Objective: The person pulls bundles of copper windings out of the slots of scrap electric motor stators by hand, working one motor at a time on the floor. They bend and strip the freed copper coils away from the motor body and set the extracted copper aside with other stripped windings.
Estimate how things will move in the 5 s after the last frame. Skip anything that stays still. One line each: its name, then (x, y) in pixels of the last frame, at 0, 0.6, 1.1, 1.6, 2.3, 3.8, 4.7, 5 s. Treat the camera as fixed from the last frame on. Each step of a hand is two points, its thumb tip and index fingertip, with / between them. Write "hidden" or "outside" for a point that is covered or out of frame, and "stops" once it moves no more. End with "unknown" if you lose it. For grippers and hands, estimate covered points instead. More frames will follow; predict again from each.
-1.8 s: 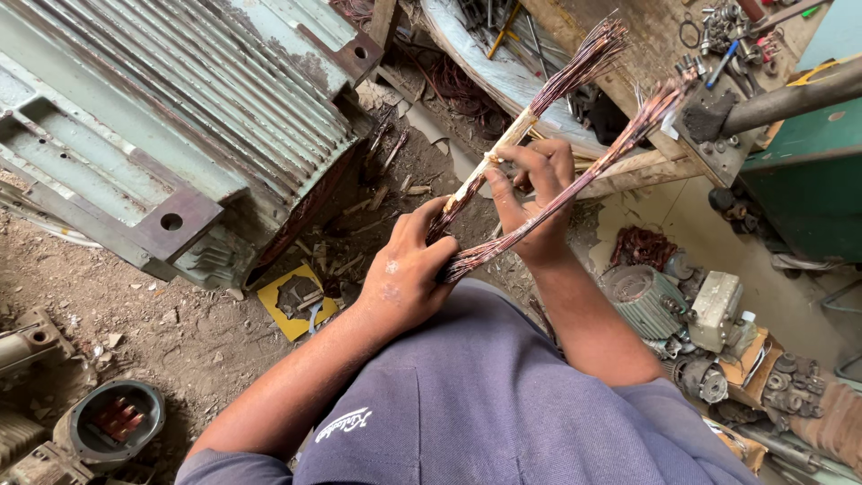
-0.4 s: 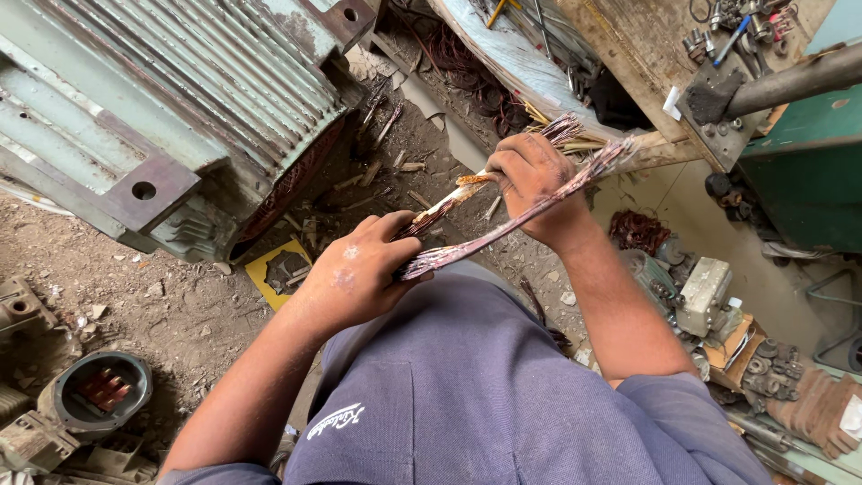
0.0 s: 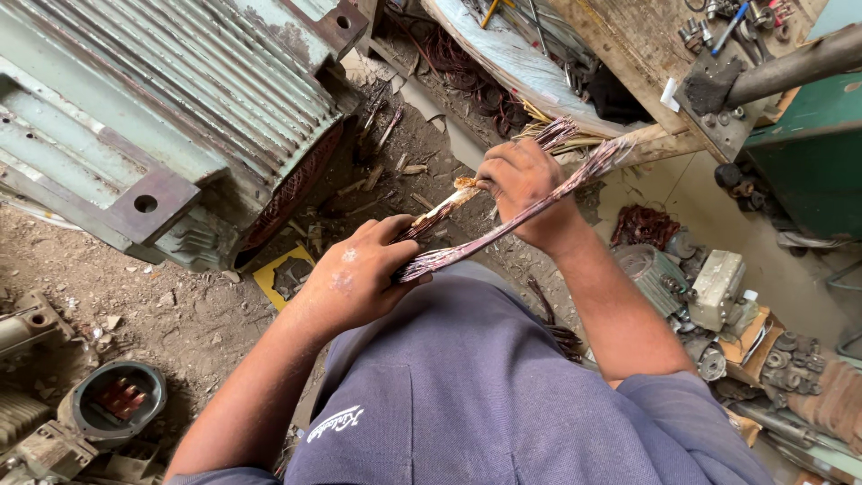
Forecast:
U-shaped copper winding bundle: (438, 214) (431, 227) (420, 242) (434, 223) (496, 206) (478, 199) (420, 203) (434, 203)
tan insulation paper strip: (467, 186) (459, 203) (450, 216) (460, 179) (514, 178) (545, 223) (488, 212) hidden
left hand: (424, 281)/(413, 259) (398, 295)/(401, 272) (400, 298)/(397, 276) (351, 245)/(363, 268) (432, 239)/(446, 268) (430, 220)/(450, 242) (370, 215)/(384, 245) (388, 218)/(404, 239)
right hand: (485, 183)/(485, 175) (473, 197)/(474, 189) (450, 194)/(458, 185) (482, 193)/(465, 137) (525, 165)/(511, 162) (561, 230)/(548, 229) (501, 216)/(501, 205) (472, 219)/(478, 199)

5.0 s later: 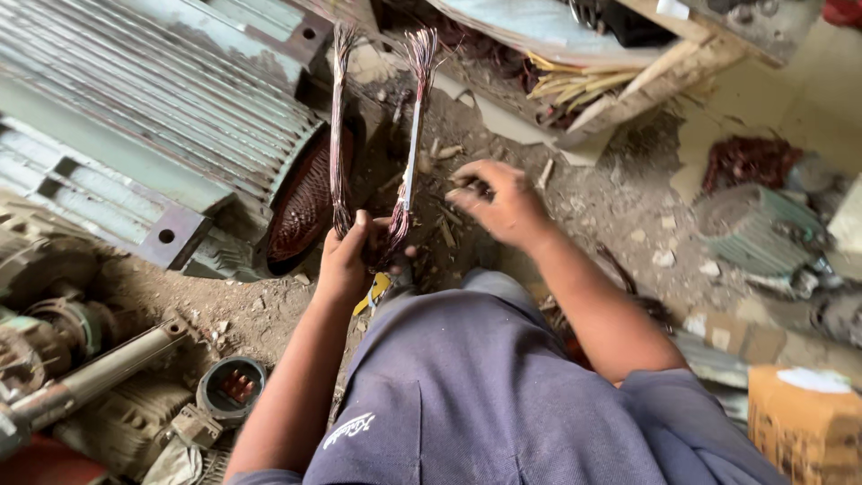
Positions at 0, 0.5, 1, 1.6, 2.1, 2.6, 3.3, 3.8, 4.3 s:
U-shaped copper winding bundle: (405, 191) (414, 200) (419, 187) (433, 191) (441, 194) (446, 190) (422, 188) (424, 173) (436, 184)
left hand: (357, 214)/(382, 232) (388, 222)/(396, 233) (407, 247)/(400, 242) (411, 255)/(406, 231) (419, 258)/(404, 237) (411, 263)/(408, 250) (404, 236)/(410, 202) (410, 250)/(409, 222) (412, 260)/(411, 232)
right hand: (452, 200)/(461, 177) (414, 220)/(430, 212) (429, 220)/(439, 223) (437, 207)/(451, 208) (426, 197)/(439, 204) (448, 183)/(462, 201) (474, 197)/(466, 209) (440, 181)/(453, 183) (444, 183)/(455, 195)

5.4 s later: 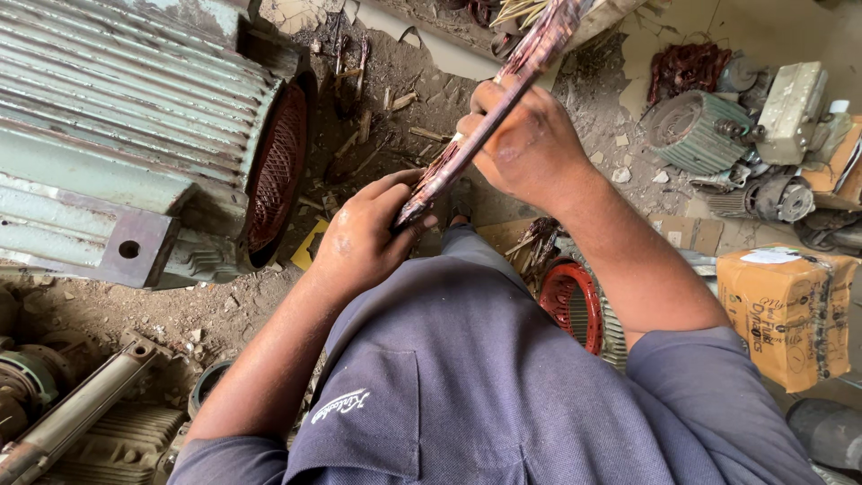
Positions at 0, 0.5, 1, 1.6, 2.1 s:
U-shaped copper winding bundle: (465, 145) (470, 138) (478, 140) (477, 120) (482, 169)
left hand: (433, 223)/(417, 199) (438, 222)/(423, 196) (425, 221)/(415, 195) (442, 218)/(426, 188) (449, 151)/(433, 107)
right hand: (463, 136)/(476, 134) (460, 137)/(474, 143) (466, 137)/(475, 128) (490, 128)/(497, 100) (486, 146)/(476, 112)

